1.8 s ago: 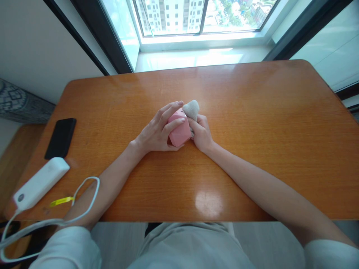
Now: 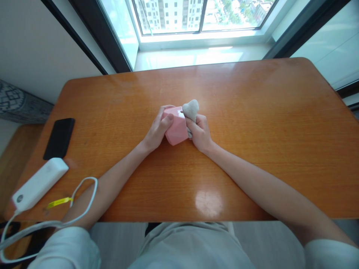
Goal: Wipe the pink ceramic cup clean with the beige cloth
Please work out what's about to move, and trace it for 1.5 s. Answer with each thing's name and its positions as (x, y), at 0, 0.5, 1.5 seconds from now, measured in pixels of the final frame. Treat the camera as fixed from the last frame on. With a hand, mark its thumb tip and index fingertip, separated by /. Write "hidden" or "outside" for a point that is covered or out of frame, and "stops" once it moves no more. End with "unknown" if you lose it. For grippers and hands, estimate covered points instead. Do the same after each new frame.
left hand: (172, 116)/(176, 110) (186, 146)/(185, 118) (186, 144)/(182, 113)

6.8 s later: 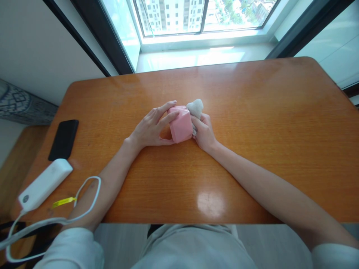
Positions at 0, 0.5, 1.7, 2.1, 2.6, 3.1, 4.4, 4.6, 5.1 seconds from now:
pink faceted ceramic cup: (180, 124) (180, 124) (178, 125) (177, 124) (178, 126) (178, 127) (175, 129) (175, 128) (175, 126)
left hand: (177, 144)/(178, 113) (179, 145)/(176, 105) (182, 146)/(183, 117) (182, 140)/(178, 107) (181, 153)/(181, 118) (184, 149)/(181, 111) (179, 154)/(181, 125) (179, 150)/(180, 126) (181, 146)/(178, 117)
right hand: (183, 113)/(188, 123) (183, 114)/(189, 125) (182, 113)/(187, 125) (181, 116)/(187, 128) (181, 115)/(187, 127) (181, 115)/(187, 127) (181, 116)/(183, 125) (181, 115)/(183, 125) (178, 119)/(186, 127)

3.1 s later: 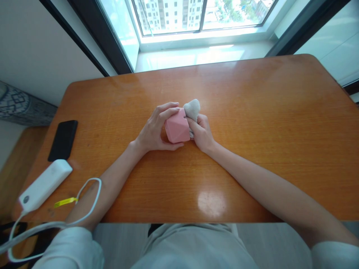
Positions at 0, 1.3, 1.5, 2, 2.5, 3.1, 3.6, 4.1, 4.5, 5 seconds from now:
beige cloth: (192, 111) (189, 113) (190, 113) (191, 112) (192, 116) (193, 115) (191, 117) (191, 115) (192, 116) (189, 119)
left hand: (183, 149)/(179, 111) (179, 154)/(180, 124) (179, 150)/(179, 126) (181, 146)/(176, 117) (183, 151)/(175, 108) (185, 142)/(178, 106) (169, 120)/(174, 100) (175, 150)/(177, 122) (180, 150)/(175, 108) (167, 113)/(177, 116)
right hand: (180, 114)/(186, 126) (179, 115)/(182, 124) (180, 115)/(182, 124) (176, 119)/(185, 126) (180, 127)/(183, 132) (183, 126)/(187, 133) (183, 127)/(185, 134) (182, 125)/(186, 132) (181, 127)/(185, 132) (182, 130)/(187, 135)

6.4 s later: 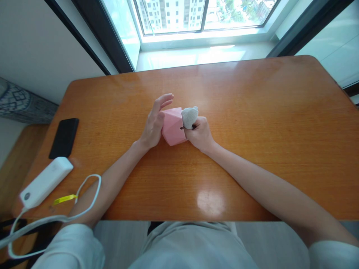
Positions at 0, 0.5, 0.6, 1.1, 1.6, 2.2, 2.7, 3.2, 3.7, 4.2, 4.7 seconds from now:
left hand: (162, 115)/(172, 98) (183, 151)/(181, 112) (183, 144)/(178, 106) (168, 109)/(175, 101) (184, 146)/(184, 118) (162, 103)/(174, 106) (183, 142)/(184, 118) (168, 104)/(176, 119) (181, 148)/(185, 131) (173, 118)/(180, 114) (164, 122)/(174, 106)

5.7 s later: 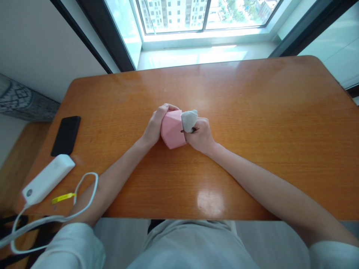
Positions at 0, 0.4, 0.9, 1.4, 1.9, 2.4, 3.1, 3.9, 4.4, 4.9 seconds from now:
pink faceted ceramic cup: (173, 129) (178, 126) (177, 128) (178, 125) (178, 128) (173, 133) (183, 122) (177, 128) (182, 122) (187, 124)
beige cloth: (189, 120) (193, 113) (193, 118) (192, 114) (194, 116) (195, 112) (197, 108) (195, 122) (202, 115) (199, 110)
left hand: (167, 101)/(178, 114) (181, 139)/(186, 115) (176, 108)/(181, 112) (173, 121)/(182, 108) (182, 128)/(187, 116) (176, 108)/(183, 116) (191, 147)/(188, 112) (181, 110)/(185, 114) (184, 141)/(186, 99) (187, 143)/(186, 120)

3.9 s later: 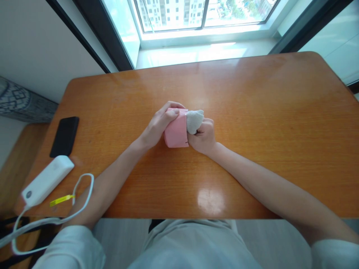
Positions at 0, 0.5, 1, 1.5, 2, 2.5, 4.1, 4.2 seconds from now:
pink faceted ceramic cup: (176, 128) (181, 122) (186, 124) (187, 123) (186, 123) (184, 121) (179, 123) (178, 127)
beige cloth: (195, 121) (201, 114) (199, 109) (196, 104) (196, 105) (197, 106) (194, 112) (192, 113)
left hand: (179, 109)/(184, 113) (183, 141)/(185, 98) (187, 143)/(186, 119) (189, 143)/(185, 110) (192, 147)/(183, 105) (192, 144)/(177, 101) (183, 116)/(178, 117) (178, 109)/(181, 123)
right hand: (183, 128)/(194, 138) (185, 121)/(193, 132) unknown

